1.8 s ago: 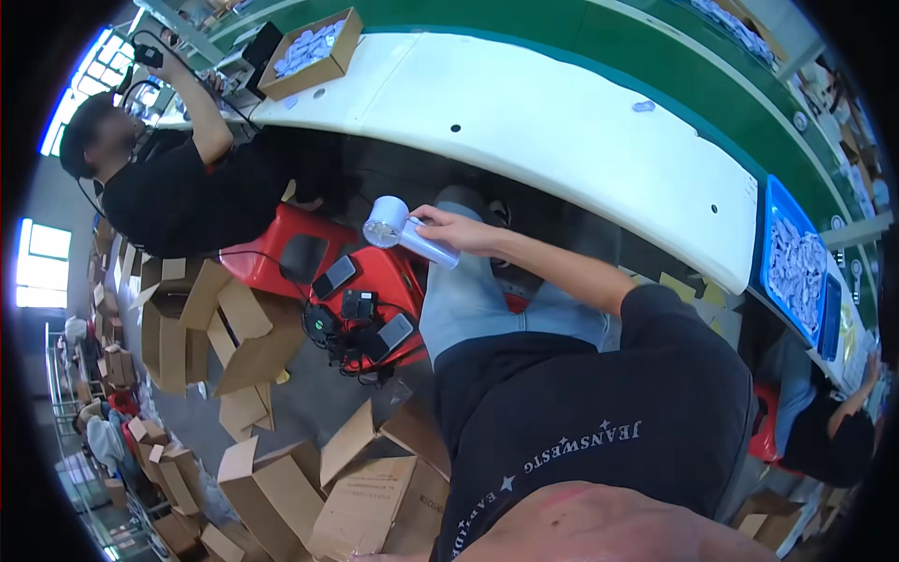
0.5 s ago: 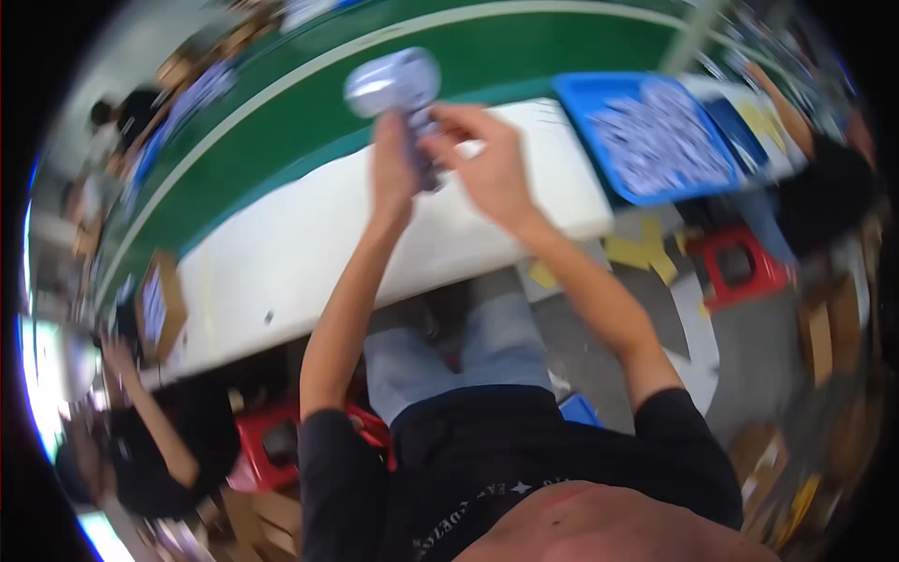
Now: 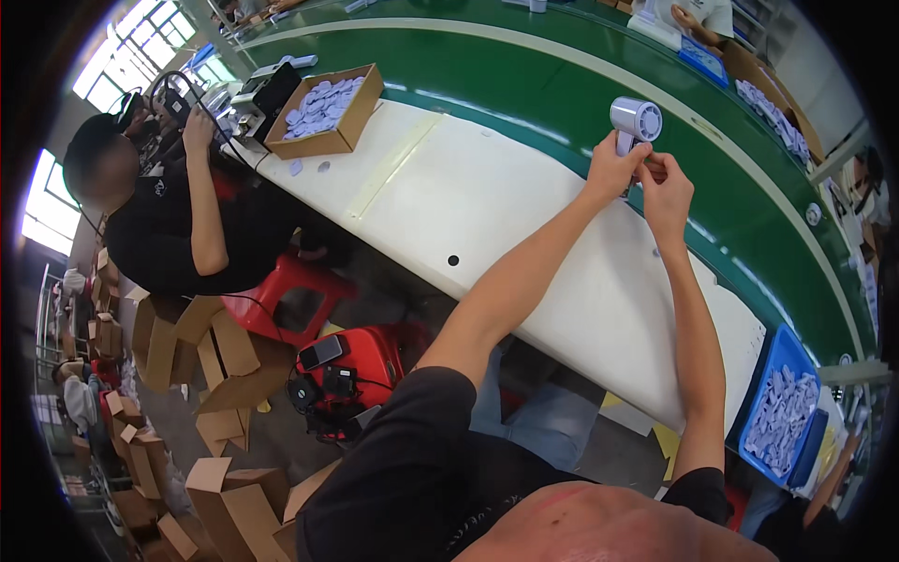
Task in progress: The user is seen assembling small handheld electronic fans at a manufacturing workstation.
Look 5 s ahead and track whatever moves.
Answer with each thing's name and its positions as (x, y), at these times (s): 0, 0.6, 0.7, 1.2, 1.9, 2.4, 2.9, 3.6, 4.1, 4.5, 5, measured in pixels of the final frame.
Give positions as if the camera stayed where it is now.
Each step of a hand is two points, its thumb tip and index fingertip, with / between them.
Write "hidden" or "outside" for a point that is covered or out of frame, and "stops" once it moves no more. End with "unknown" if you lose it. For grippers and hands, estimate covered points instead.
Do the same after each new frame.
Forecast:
lavender handheld fan: (629, 135) (645, 137) (638, 123) (643, 135) (647, 125) (687, 168) (693, 184) (681, 170) (671, 172) stops
small lavender button panel: hidden hidden hidden (654, 155) (656, 141) (696, 188) (708, 205) (718, 204) (714, 218) (712, 246) (721, 252)
left hand: (647, 147)/(639, 143) (656, 148)/(651, 143) (654, 139)/(649, 136) (656, 136)/(651, 130) (654, 119)/(655, 112) (703, 169)/(688, 150) (713, 187)/(684, 159) (684, 142)/(683, 139) (671, 133)/(683, 152) (664, 134)/(676, 158) (667, 136)/(676, 156)
right hand: (640, 162)/(643, 158) (648, 165)/(652, 166) (645, 156)/(649, 157) (653, 160)/(657, 159) (655, 154)/(663, 136) (703, 193)/(698, 176) (706, 209)/(715, 191) (724, 210)/(719, 198) (717, 225)/(718, 215) (719, 241)/(714, 238) (727, 229)/(726, 223)

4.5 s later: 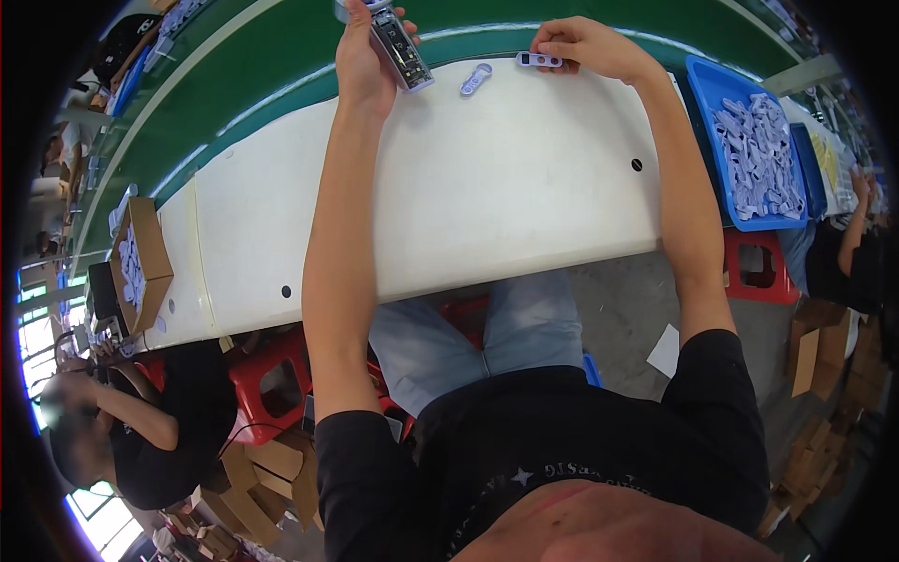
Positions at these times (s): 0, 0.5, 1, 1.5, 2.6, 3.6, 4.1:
lavender handheld fan: (389, 35) (393, 35) (414, 18) (407, 12) (446, 46) (459, 40) (434, 32)
small lavender button panel: (538, 60) (560, 53) stops
small lavender button panel: (476, 80) (476, 80) (553, 13) (504, 76) (473, 46) (464, 41) (439, 36)
left hand: (349, 8)/(393, 14) (357, 6)/(394, 12) outside outside (454, 9)/(438, 14) (440, 20)/(464, 3) (433, 5)/outside
right hand: (542, 48)/(535, 49) (537, 30)/(531, 24) outside/(562, 4) (507, 80)/(499, 64) (478, 59)/(478, 34) (464, 63)/(478, 37) outside

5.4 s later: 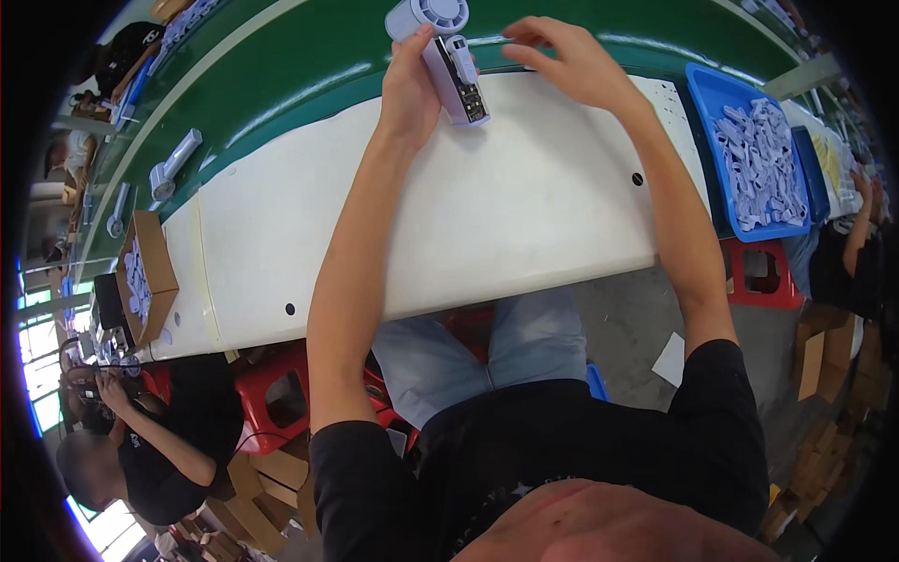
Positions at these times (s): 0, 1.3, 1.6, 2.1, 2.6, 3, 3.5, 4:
lavender handheld fan: (444, 56) (484, 46) (490, 44) (481, 43) (500, 54) (449, 64) (418, 66) (401, 79)
small lavender button panel: (562, 70) (562, 70) (537, 48) (696, 48) (719, 89) hidden hidden hidden
small lavender button panel: (461, 60) (630, 67) hidden hidden hidden hidden hidden hidden
small lavender button panel: hidden hidden hidden hidden (746, 102) (581, 88) (492, 96) (490, 108)
left hand: (424, 31)/(440, 28) (463, 4)/(470, 24) (466, 5)/(476, 21) (462, 5)/(476, 23) (473, 12)/(488, 35) (420, 27)/(434, 46) (383, 33)/(397, 45) (370, 44)/(383, 63)
right hand: (516, 61)/(516, 49) (636, 81)/(637, 73) (533, 59)/(535, 45) (706, 54)/(706, 41) (747, 108)/(742, 97) (588, 75)/(566, 59) (502, 86)/(497, 80) (497, 106)/(488, 97)

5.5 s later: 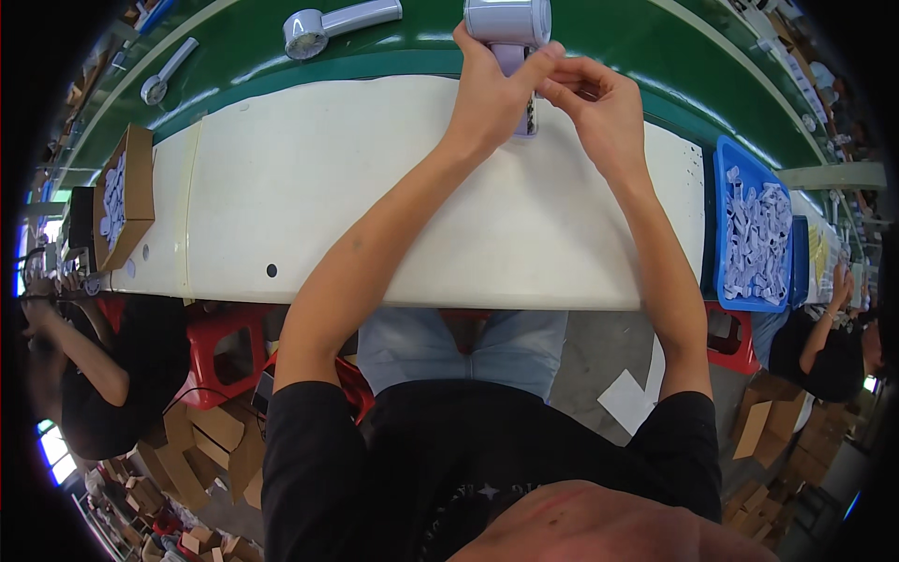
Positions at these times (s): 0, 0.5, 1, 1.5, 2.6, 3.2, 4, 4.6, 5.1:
lavender handheld fan: (513, 56) (563, 34) (636, 19) (643, 99) (631, 128) (692, 54) (733, 96) stops
lavender handheld fan: (337, 24) (337, 24) (337, 24) (337, 24) (337, 24) (514, 6) (567, 70) (583, 77) (611, 84)
small lavender button panel: (539, 67) (561, 57) (613, 42) (622, 103) (614, 128) (702, 67) (737, 105) stops
small lavender button panel: hidden hidden hidden hidden hidden hidden hidden (752, 164) (714, 148)
left hand: (542, 45)/(490, 21) (539, 30)/(508, 10) (555, 30)/outside (551, 101)/(543, 57) (553, 91)/(542, 67) (484, 17)/outside (526, 1)/(557, 21) (565, 57)/(558, 45) (577, 40)/(590, 55)
right hand: (538, 82)/(544, 70) (527, 78)/(535, 71) (539, 64)/(536, 50) (564, 101)/(562, 65) (570, 106)/(569, 69) (652, 60)/(664, 48) (755, 163)/(758, 156) (755, 179)/(755, 167) (736, 159)/(710, 152)

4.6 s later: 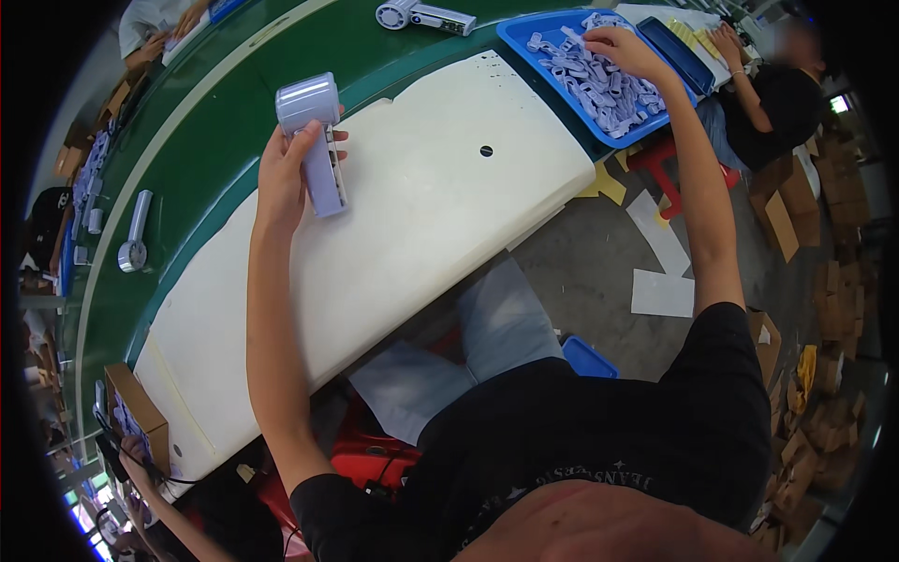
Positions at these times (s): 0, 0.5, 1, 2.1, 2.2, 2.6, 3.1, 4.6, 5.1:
lavender handheld fan: (316, 140) (323, 134) (306, 139) (287, 155) (289, 156) (289, 160) (292, 153) (331, 145) (324, 163)
small lavender button panel: (576, 38) (497, 66) (336, 119) (299, 145) (299, 151) (298, 163) (288, 167) (460, 74) (618, 31)
left hand: (317, 122)/(317, 111) (304, 108)/(335, 100) (276, 121)/(311, 105) (245, 146)/(275, 128) (249, 146)/(276, 131) (281, 141)/(283, 138) (275, 143)/(289, 133) (337, 146)/(293, 131) (281, 87)/(246, 64)
right hand: (588, 47)/(582, 38) (523, 55)/(499, 71) (332, 111)/(334, 112) (298, 143)/(297, 129) (299, 150)/(299, 135) (299, 169)/(297, 150) (294, 179)/(288, 152) (452, 62)/(455, 59) (610, 42)/(607, 36)

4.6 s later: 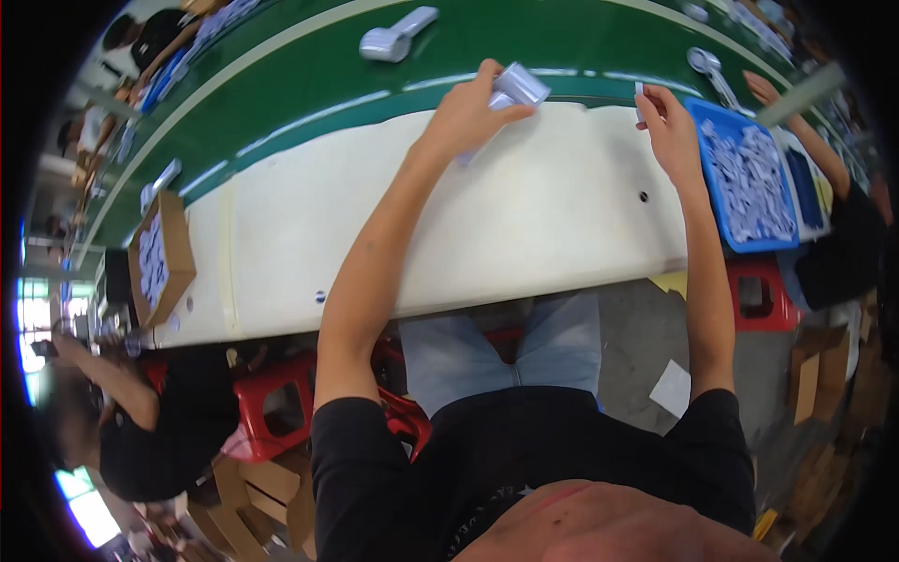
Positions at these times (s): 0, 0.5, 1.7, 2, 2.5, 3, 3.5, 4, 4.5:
lavender handheld fan: (501, 104) (480, 116) stops
lavender handheld fan: (398, 35) (398, 35) (302, 85) (390, 83) (403, 73) (430, 78) (434, 85) (458, 83) (443, 84)
small lavender button panel: (641, 104) (755, 126) hidden hidden hidden hidden hidden hidden hidden
small lavender button panel: hidden hidden (769, 174) (672, 97) (416, 67) (498, 87) (477, 91) (477, 93) (467, 95)
left hand: (528, 106)/(487, 73) (476, 33)/outside (325, 40)/(370, 36) (384, 46)/(431, 46) (354, 57)/(375, 45) (414, 75)/(428, 60) (404, 74)/(415, 60) (451, 86)/(423, 65) (475, 83)/(439, 70)
right hand: (640, 92)/(639, 90) (745, 132)/(745, 126) (766, 173)/(761, 169) (684, 90)/(656, 80) (419, 75)/(421, 59) (496, 102)/(503, 75) (480, 100)/(476, 79) (478, 103)/(480, 84) (472, 110)/(479, 102)

